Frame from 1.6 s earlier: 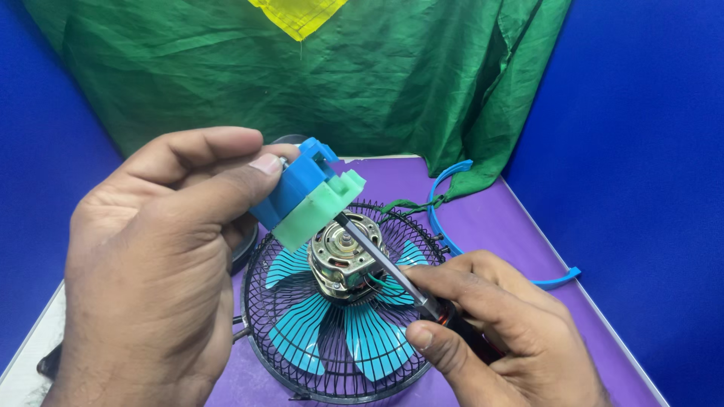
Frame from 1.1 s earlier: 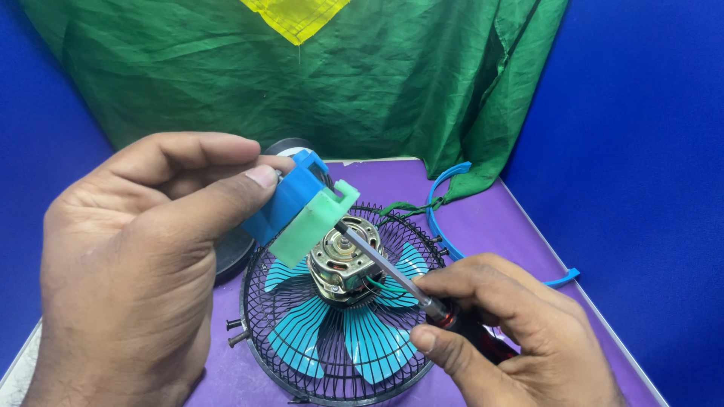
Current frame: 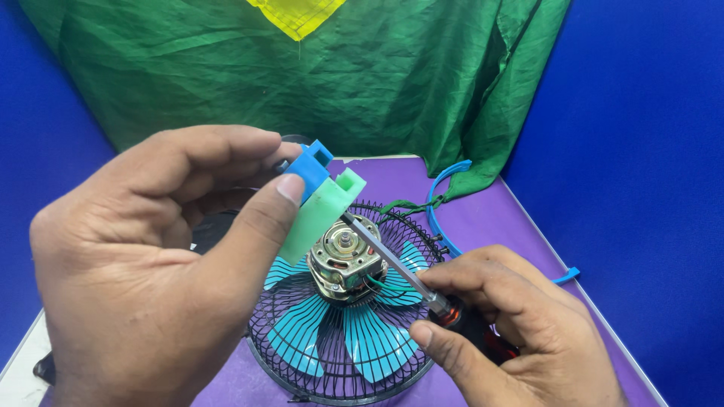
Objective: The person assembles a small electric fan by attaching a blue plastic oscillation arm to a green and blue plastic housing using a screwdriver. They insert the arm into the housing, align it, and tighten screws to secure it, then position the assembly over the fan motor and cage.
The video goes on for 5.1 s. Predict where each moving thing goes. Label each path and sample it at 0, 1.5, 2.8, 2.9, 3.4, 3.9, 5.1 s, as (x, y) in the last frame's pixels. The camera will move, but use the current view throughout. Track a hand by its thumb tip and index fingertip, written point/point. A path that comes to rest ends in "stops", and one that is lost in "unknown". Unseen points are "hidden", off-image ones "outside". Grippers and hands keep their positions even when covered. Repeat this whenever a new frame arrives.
green and blue plastic housing: (315, 203) (291, 228) (291, 228) (291, 232) (290, 233) (283, 236) (283, 233)
left hand: (287, 180)/(277, 145) (261, 185)/(256, 157) (249, 198)/(259, 195) (251, 204)/(260, 199) (249, 212)/(260, 190) (255, 190)/(259, 194) (249, 196)/(256, 174)
right hand: (414, 337)/(424, 285) (439, 313)/(420, 284) (441, 312)/(427, 279) (439, 313)/(428, 281) (440, 312)/(429, 280) (440, 317)/(429, 282) (439, 311)/(426, 282)

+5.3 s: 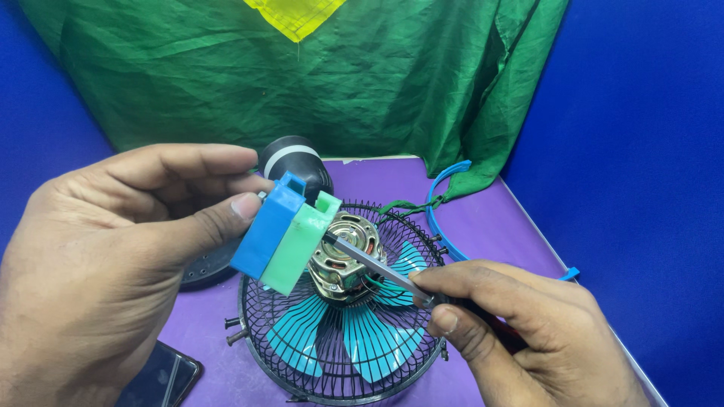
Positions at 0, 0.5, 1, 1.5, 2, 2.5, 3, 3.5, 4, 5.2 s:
green and blue plastic housing: (283, 236) (294, 199) (296, 209) (304, 216) (322, 227) (335, 235) (342, 232) (352, 233) (375, 249) (374, 247)
screwdriver with red and black handle: (436, 301) (434, 296) (437, 313) (422, 338) (414, 344) (418, 333) (419, 328) (429, 337) (449, 349) (448, 349)
left hand: (250, 208)/(253, 162) (303, 223)/(282, 157) (330, 237)/(295, 156) (328, 245)/(299, 168) (345, 247)/(327, 178) (349, 260)/(339, 190) (358, 256)/(352, 196) (365, 256)/(360, 201) (385, 271)/(386, 219) (382, 278)/(371, 222)
right hand: (434, 316)/(423, 284) (438, 308)/(416, 277) (419, 336)/(422, 296) (427, 311)/(411, 301) (416, 336)/(409, 328) (400, 335)/(406, 320) (402, 330)/(401, 308) (423, 300)/(403, 304) (429, 285)/(411, 300) (416, 312)/(413, 294)

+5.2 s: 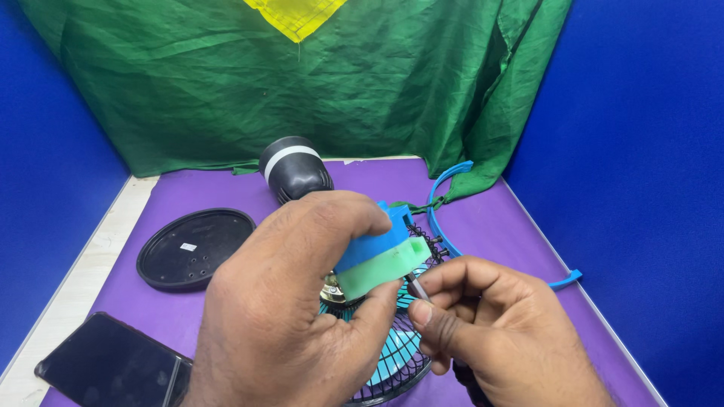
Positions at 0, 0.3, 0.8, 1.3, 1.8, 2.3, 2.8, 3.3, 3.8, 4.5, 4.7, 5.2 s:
green and blue plastic housing: (379, 251) (380, 255) (378, 256) (381, 252) (393, 248) (393, 246) (389, 247) (390, 247) (384, 244) (373, 239) (378, 243) (379, 244)
left hand: (386, 281)/(377, 225) (389, 281)/(376, 237) (387, 280)/(368, 245) (391, 274)/(365, 245) (395, 276)/(371, 256) (396, 276)/(369, 266) (399, 274)/(369, 263) (395, 273)/(370, 258) (396, 265)/(364, 214) (374, 264)/(350, 212) (378, 272)/(361, 214) (375, 281)/(362, 221)
right hand: (418, 313)/(416, 295) (427, 293)/(409, 296) (414, 305)/(411, 293) (412, 303)/(417, 278) (428, 273)/(424, 263) (423, 290)/(426, 277) (430, 282)/(419, 269) (426, 275)/(425, 269) (427, 269)/(422, 258) (425, 272)/(415, 264) (427, 283)/(415, 266) (425, 281)/(416, 289)

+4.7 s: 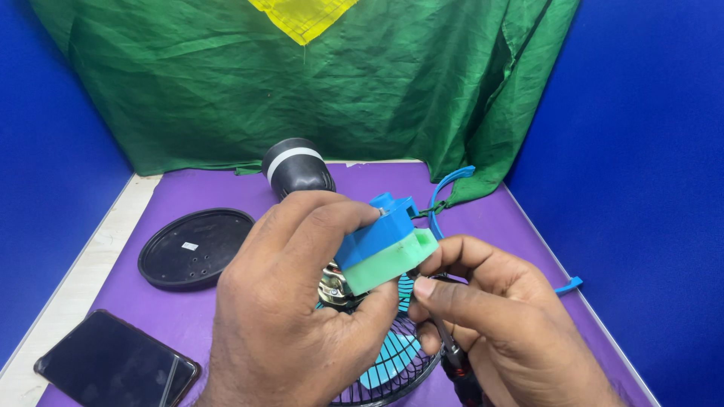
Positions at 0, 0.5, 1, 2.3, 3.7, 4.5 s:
green and blue plastic housing: (384, 246) (385, 248) (303, 198) (294, 221) (274, 250) (281, 241)
screwdriver with red and black handle: (449, 347) (455, 350) (488, 338) hidden (492, 338) (492, 338)
curved blue plastic arm: (440, 235) (440, 235) (440, 235) (440, 235) (440, 235) (460, 263)
left hand: (383, 275)/(369, 218) (379, 284)/(370, 224) (284, 203)/(289, 176) (259, 212)/(305, 216) (255, 231)/(287, 230) (294, 231)/(296, 217)
right hand: (428, 288)/(417, 272) (427, 286)/(417, 295) (454, 268)/(447, 274) (455, 296)/(456, 286) (491, 276)/(500, 258) (467, 278)/(477, 256)

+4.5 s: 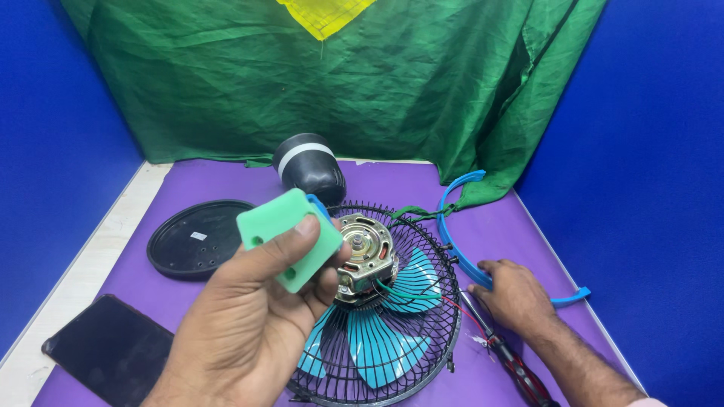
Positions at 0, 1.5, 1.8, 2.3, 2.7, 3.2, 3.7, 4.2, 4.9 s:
green and blue plastic housing: (290, 237) (223, 221) (230, 220) (232, 223) (214, 224) (226, 210) (269, 213) (280, 216) (233, 200)
curved blue plastic arm: (469, 268) hidden hidden hidden (363, 294) (380, 349) (374, 333) (379, 344) (387, 360)
left hand: (304, 228)/(306, 214) (199, 203)/(226, 198) (210, 184)/(242, 182) (221, 185)/(231, 189) (237, 195)/(233, 194) (285, 221)/(251, 182) (346, 233)/(294, 164) (346, 247)/(301, 189) (273, 198)/(260, 166)
right hand: (473, 284)/(484, 262) (520, 270)/(505, 250) (499, 301)/(477, 274) (517, 286)/(484, 262) (531, 289)/(496, 265) (470, 371)/(451, 344) (382, 330)/(407, 372) (387, 338)/(414, 394) (386, 364)/outside

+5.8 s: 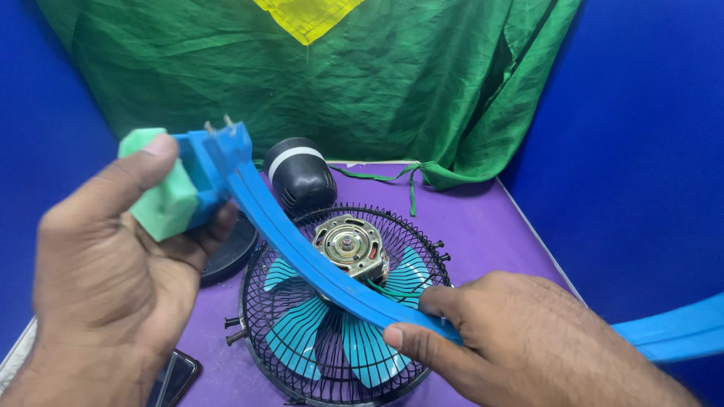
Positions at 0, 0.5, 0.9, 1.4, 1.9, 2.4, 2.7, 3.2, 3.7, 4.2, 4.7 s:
green and blue plastic housing: (175, 184) (156, 170) (157, 169) (163, 181) (279, 201) (291, 213) (286, 204) (297, 204) (299, 242) (301, 260) (302, 281)
curved blue plastic arm: (419, 323) (420, 348) (424, 343) (423, 349) (380, 229) (386, 231) (385, 237) (384, 238) (380, 239) (370, 251) (370, 257)
left hand: (152, 146)/(170, 140) (131, 134)/(157, 129) (133, 141)/(146, 132) (140, 152)/(150, 144) (310, 212)/(279, 165) (348, 218)/(300, 165) (352, 215)/(290, 159) (357, 223)/(312, 158) (221, 172)/(306, 153) (265, 191)/(318, 193) (264, 198)/(345, 198)
right hand: (391, 339)/(442, 349) (398, 365)/(453, 366) (402, 365)/(459, 367) (406, 367)/(456, 365) (374, 241)/(376, 273) (363, 243)/(370, 264) (357, 244)/(361, 269) (370, 253)/(373, 277) (364, 272)/(374, 256) (356, 287)/(361, 275) (361, 311)/(375, 286)

